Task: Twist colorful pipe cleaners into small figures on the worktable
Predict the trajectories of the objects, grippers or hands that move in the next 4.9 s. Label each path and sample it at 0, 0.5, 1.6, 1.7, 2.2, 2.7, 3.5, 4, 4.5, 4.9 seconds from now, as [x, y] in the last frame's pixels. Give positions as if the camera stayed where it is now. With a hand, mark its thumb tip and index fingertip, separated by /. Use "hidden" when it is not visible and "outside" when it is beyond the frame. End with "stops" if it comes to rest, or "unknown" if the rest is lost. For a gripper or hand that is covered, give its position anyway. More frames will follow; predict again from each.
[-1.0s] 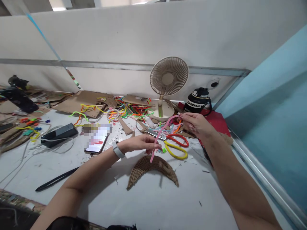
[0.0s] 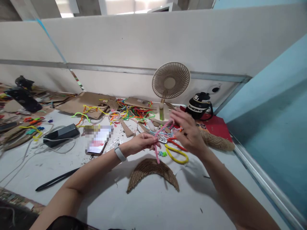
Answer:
pink pipe cleaner: [157, 134] [155, 146] [157, 140] [156, 138] [153, 137] [158, 139] [159, 137] [159, 134] stops
left hand: [158, 139]/[159, 146] [156, 141]/[158, 147] [156, 135]/[151, 142] [155, 134]/[150, 141] [149, 132]/[148, 138] [153, 138]/[152, 143] [156, 139]/[152, 141] [155, 136]/[153, 138] [152, 129]/[153, 136] [153, 131]/[150, 141]
right hand: [174, 128]/[168, 115] [163, 139]/[158, 139] [162, 137]/[160, 138] [161, 137]/[162, 140] [153, 140]/[150, 147] [162, 134]/[163, 146] [162, 130]/[163, 143] [158, 134]/[160, 140] [157, 134]/[157, 139] [157, 134]/[161, 141]

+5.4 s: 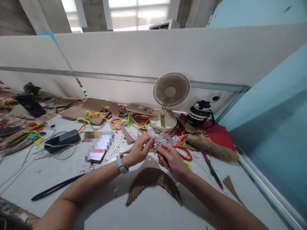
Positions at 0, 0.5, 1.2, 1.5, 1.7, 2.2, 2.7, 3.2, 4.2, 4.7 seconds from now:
pink pipe cleaner: [158, 140] [155, 148] [156, 150] [152, 142] [153, 141] [154, 147] [155, 149] [155, 149] [158, 149] [160, 155]
left hand: [154, 140]/[151, 147] [153, 139]/[151, 146] [155, 139]/[152, 146] [152, 136]/[150, 143] [152, 137]/[150, 144] [154, 138]/[150, 146] [151, 135]/[149, 143] [153, 138]/[151, 144] [155, 145]/[155, 153] [158, 155]/[160, 161]
right hand: [157, 144]/[159, 151] [160, 144]/[158, 148] [163, 142]/[164, 141] [185, 125]/[188, 127] [166, 135]/[164, 140] [152, 148]/[154, 154] [154, 146]/[156, 152] [153, 147]/[154, 151] [161, 145]/[160, 148] [160, 148]/[159, 151]

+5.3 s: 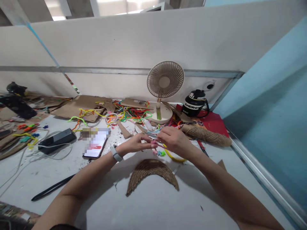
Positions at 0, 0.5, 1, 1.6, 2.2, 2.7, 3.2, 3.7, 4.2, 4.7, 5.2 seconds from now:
pink pipe cleaner: [156, 144] [156, 143] [155, 143] [153, 132] [153, 134] [152, 136] [152, 137] [151, 135] [147, 133] [147, 130] [153, 143]
left hand: [155, 147]/[157, 148] [155, 144]/[155, 148] [156, 145]/[154, 150] [151, 132]/[153, 135] [149, 130]/[151, 136] [152, 133]/[147, 141] [153, 133]/[149, 141] [150, 132]/[148, 139] [146, 127]/[143, 135] [140, 125]/[138, 132] [153, 140]/[146, 146]
right hand: [157, 139]/[159, 141] [158, 139]/[159, 139] [157, 140]/[159, 142] [156, 137]/[155, 134] [156, 135]/[156, 139] [155, 139]/[153, 141] [154, 141]/[154, 143] [152, 142]/[154, 146] [154, 142]/[155, 147] [168, 129]/[163, 140] [160, 135]/[166, 146]

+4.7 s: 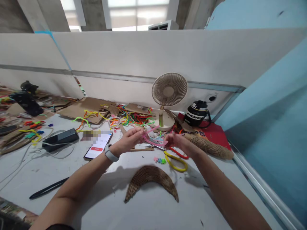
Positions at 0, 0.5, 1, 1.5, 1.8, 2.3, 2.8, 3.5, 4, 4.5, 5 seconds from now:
pink pipe cleaner: [150, 135] [155, 149] [153, 147] [154, 142] [154, 143] [156, 149] [156, 157] [156, 151] [154, 152] [155, 149] [155, 147]
left hand: [144, 131]/[141, 138] [155, 146]/[148, 152] [152, 140]/[147, 147] [152, 138]/[152, 144] [153, 139]/[151, 145] [152, 145]/[148, 151] [153, 153]/[147, 157] [155, 149]/[153, 154] [155, 151]/[153, 156] [156, 149]/[155, 152] [154, 146]/[155, 148]
right hand: [171, 136]/[165, 147] [162, 142]/[168, 154] [153, 149]/[152, 151] [152, 145]/[151, 147] [152, 147]/[151, 149] [155, 152]/[155, 156] [156, 152]/[157, 154] [158, 146]/[158, 147] [157, 145]/[158, 147] [159, 143]/[158, 144] [158, 142]/[158, 143]

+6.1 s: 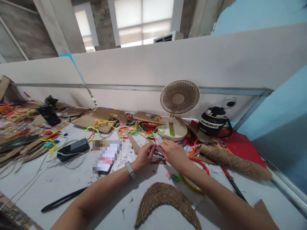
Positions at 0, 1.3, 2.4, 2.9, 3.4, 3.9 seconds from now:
left hand: [156, 147]/[157, 150] [152, 141]/[152, 152] [153, 142]/[151, 151] [151, 140]/[150, 148] [150, 138]/[151, 147] [154, 144]/[155, 149]
right hand: [161, 147]/[162, 149] [159, 147]/[156, 145] [157, 150]/[154, 148] [155, 150]/[153, 151] [160, 146]/[158, 146] [161, 146]/[159, 146]

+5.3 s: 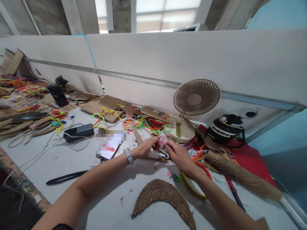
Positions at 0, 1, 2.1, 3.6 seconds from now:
left hand: [160, 138]/[159, 148] [163, 140]/[159, 147] [164, 142]/[160, 148] [165, 144]/[164, 148]
right hand: [165, 145]/[164, 149] [161, 147]/[161, 153] [163, 150]/[163, 152] [169, 140]/[169, 142]

